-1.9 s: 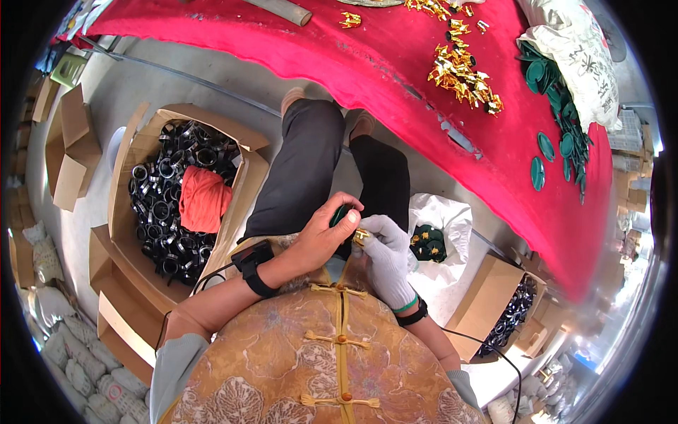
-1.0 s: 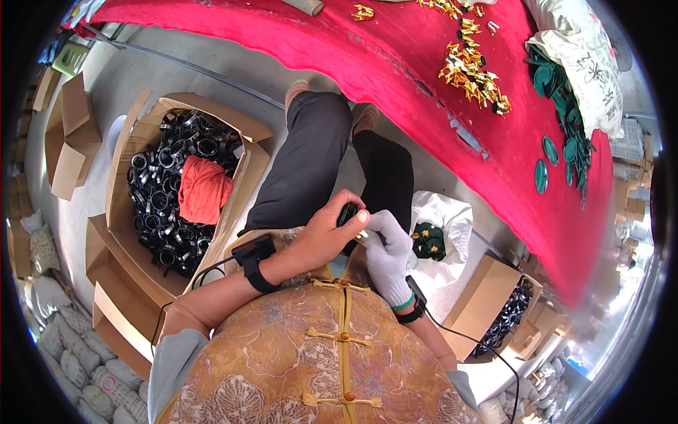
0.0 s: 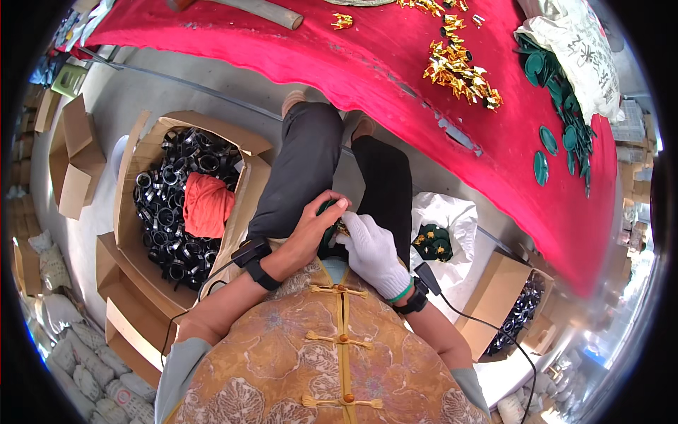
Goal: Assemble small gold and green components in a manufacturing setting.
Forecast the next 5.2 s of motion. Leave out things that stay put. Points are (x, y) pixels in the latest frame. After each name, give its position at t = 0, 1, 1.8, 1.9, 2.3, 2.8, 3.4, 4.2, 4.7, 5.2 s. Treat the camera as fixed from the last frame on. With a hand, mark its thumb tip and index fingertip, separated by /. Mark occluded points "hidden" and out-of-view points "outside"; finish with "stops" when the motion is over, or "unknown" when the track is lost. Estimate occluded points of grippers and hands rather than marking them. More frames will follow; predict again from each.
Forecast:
stack of green plastic lids: (329, 225) (332, 156) (324, 161) (325, 166) (329, 166) (333, 158) (328, 177) (332, 170) (327, 166) (338, 164)
gold crown-shaped knob: (342, 228) (346, 175) (341, 170) (340, 171) (342, 170) (351, 178) (340, 173) stops
left hand: (342, 199)/(348, 205) (349, 159)/(351, 156) (333, 145)/(348, 140) (334, 143)/(348, 138) (340, 154)/(345, 152) (346, 164)/(344, 155) (341, 153)/(346, 154) (343, 155)/(344, 158) (338, 152)/(339, 153) (347, 166)/(343, 158)
right hand: (335, 242)/(342, 216) (342, 184)/(347, 166) (341, 178)/(343, 159) (341, 179)/(343, 159) (344, 184)/(351, 154) (337, 181)/(338, 180) (335, 188)/(344, 159) (336, 183)/(342, 162) (336, 181)/(345, 154) (347, 169)/(342, 181)

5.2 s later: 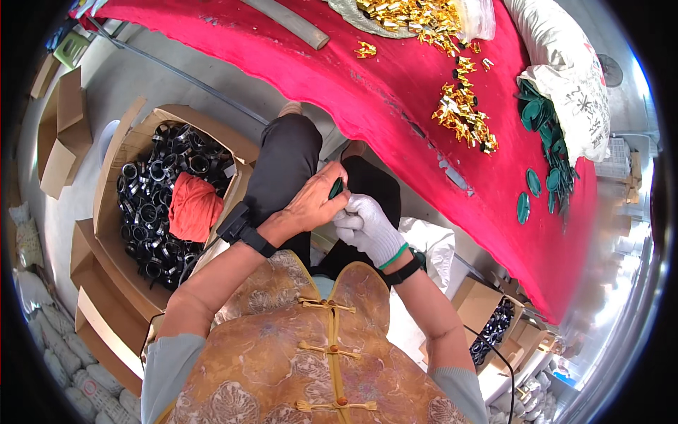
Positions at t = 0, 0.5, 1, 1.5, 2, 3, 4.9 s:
stack of green plastic lids: (336, 189) (328, 199) (326, 198) (333, 187) (333, 186) (330, 199) hidden
left hand: (345, 192)/(342, 183) (341, 180)/(341, 180) (338, 179)/(339, 179) (342, 190)/(340, 179) (342, 186)/(342, 185) (336, 178)/(346, 182) (361, 185)/(365, 192)
right hand: (344, 194)/(338, 205) (329, 203)/(338, 189) (331, 206)/(343, 185) (340, 190)/(334, 207) (334, 205)/(340, 196) (446, 255)/(462, 241) (353, 218)/(356, 201)

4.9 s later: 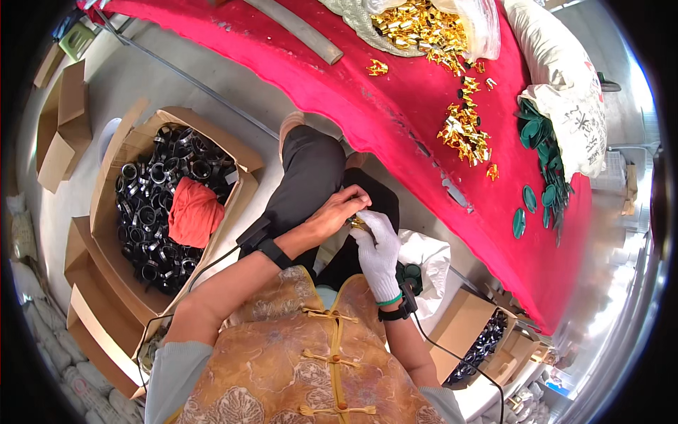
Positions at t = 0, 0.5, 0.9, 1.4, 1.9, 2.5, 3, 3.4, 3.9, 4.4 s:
stack of green plastic lids: hidden hidden hidden hidden (352, 201) (339, 206) (336, 219) (346, 204) (339, 211) (333, 218)
gold crown-shaped knob: (358, 223) (358, 221) (359, 221) (357, 222) (362, 221) (354, 209) (344, 220) (347, 224) (344, 219) (340, 215)
left hand: (364, 198)/(368, 205) (363, 198)/(366, 205) (364, 202)/(364, 208) (363, 202)/(363, 207) (360, 208)/(358, 205) (348, 205)/(352, 197) (351, 189)/(360, 203) (360, 200)/(358, 199) (358, 197)/(360, 197) (344, 181)/(361, 198)
right hand: (356, 231)/(359, 215) (356, 229)/(360, 214) (359, 228)/(357, 211) (353, 229)/(361, 212) (350, 220)/(346, 218) (350, 213)/(353, 209) (337, 233)/(351, 211) (355, 210)/(343, 232) (345, 213)/(345, 214) (334, 224)/(347, 209)

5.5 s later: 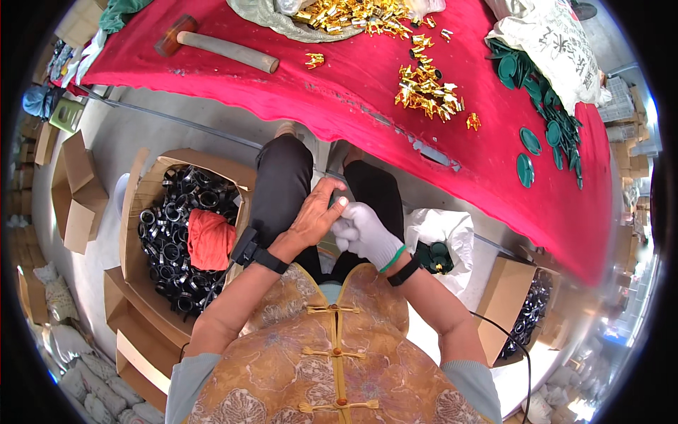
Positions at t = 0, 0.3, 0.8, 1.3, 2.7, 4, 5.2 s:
stack of green plastic lids: (325, 214) (324, 215) (340, 204) (331, 207) (325, 210) (329, 196) (337, 212)
left hand: (344, 197)/(342, 186) (326, 177)/(348, 187) (351, 204)/(349, 188) (333, 178)/(348, 187) (325, 176)/(346, 184) (339, 200)/(341, 182) (337, 197)/(352, 195)
right hand: (340, 201)/(335, 215) (328, 221)/(335, 200) (342, 207)/(342, 215) (331, 214)/(335, 202) (326, 216)/(333, 202) (329, 209)/(329, 217) (539, 142)/(544, 138)

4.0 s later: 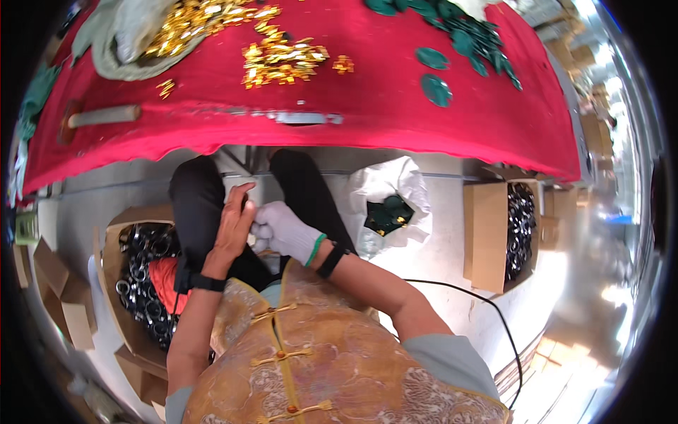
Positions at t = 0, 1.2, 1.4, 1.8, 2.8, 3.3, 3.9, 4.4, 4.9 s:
stack of green plastic lids: (245, 201) (256, 213) (258, 212) (264, 212) (276, 204) (266, 228) (265, 238) (264, 245) (251, 235)
round green plastic lid: (431, 58) (448, 51) hidden hidden (297, 203) hidden hidden hidden hidden
round green plastic lid: (436, 90) (436, 90) (436, 90) (434, 90) (299, 202) hidden hidden hidden hidden
left hand: (252, 201)/(253, 183) (251, 200)/(265, 191) (255, 199)/(268, 191) (261, 199)/(274, 190) (252, 172)/(289, 176) (247, 181)/(288, 184) (239, 192)/(274, 186) (267, 212)/(282, 202) (241, 217)/(260, 207)
right hand: (252, 213)/(253, 220) (450, 58)/(455, 52) (446, 89)/(450, 77) (423, 97)/(444, 68) (312, 204)/(288, 173) (265, 251)/(260, 195) (275, 253)/(246, 216) (270, 255)/(249, 201) (346, 84)/(356, 52)

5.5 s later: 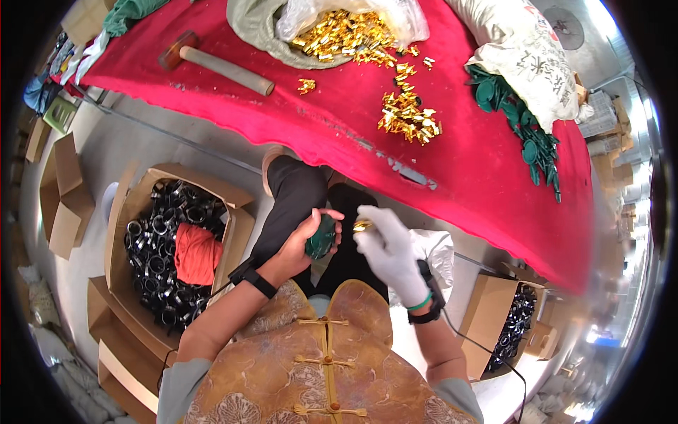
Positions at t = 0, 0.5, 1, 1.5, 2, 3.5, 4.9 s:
stack of green plastic lids: (321, 237) (321, 249) (329, 251) (325, 250) (327, 254) (325, 258) (231, 312)
gold crown-shaped knob: (361, 226) (337, 242) (340, 244) (334, 245) (335, 246) (335, 245) (231, 309)
left hand: (314, 209)/(339, 217) (323, 221)/(340, 227) (333, 223)/(344, 231) (324, 215)/(340, 232) (331, 219)/(340, 234) (336, 224)/(349, 234) (210, 299)/(236, 287)
right hand: (365, 234)/(364, 213) (338, 248)/(337, 233) (340, 251)/(338, 234) (339, 251)/(336, 234) (337, 251)/(335, 235) (332, 252)/(337, 239) (280, 246)/(284, 243)

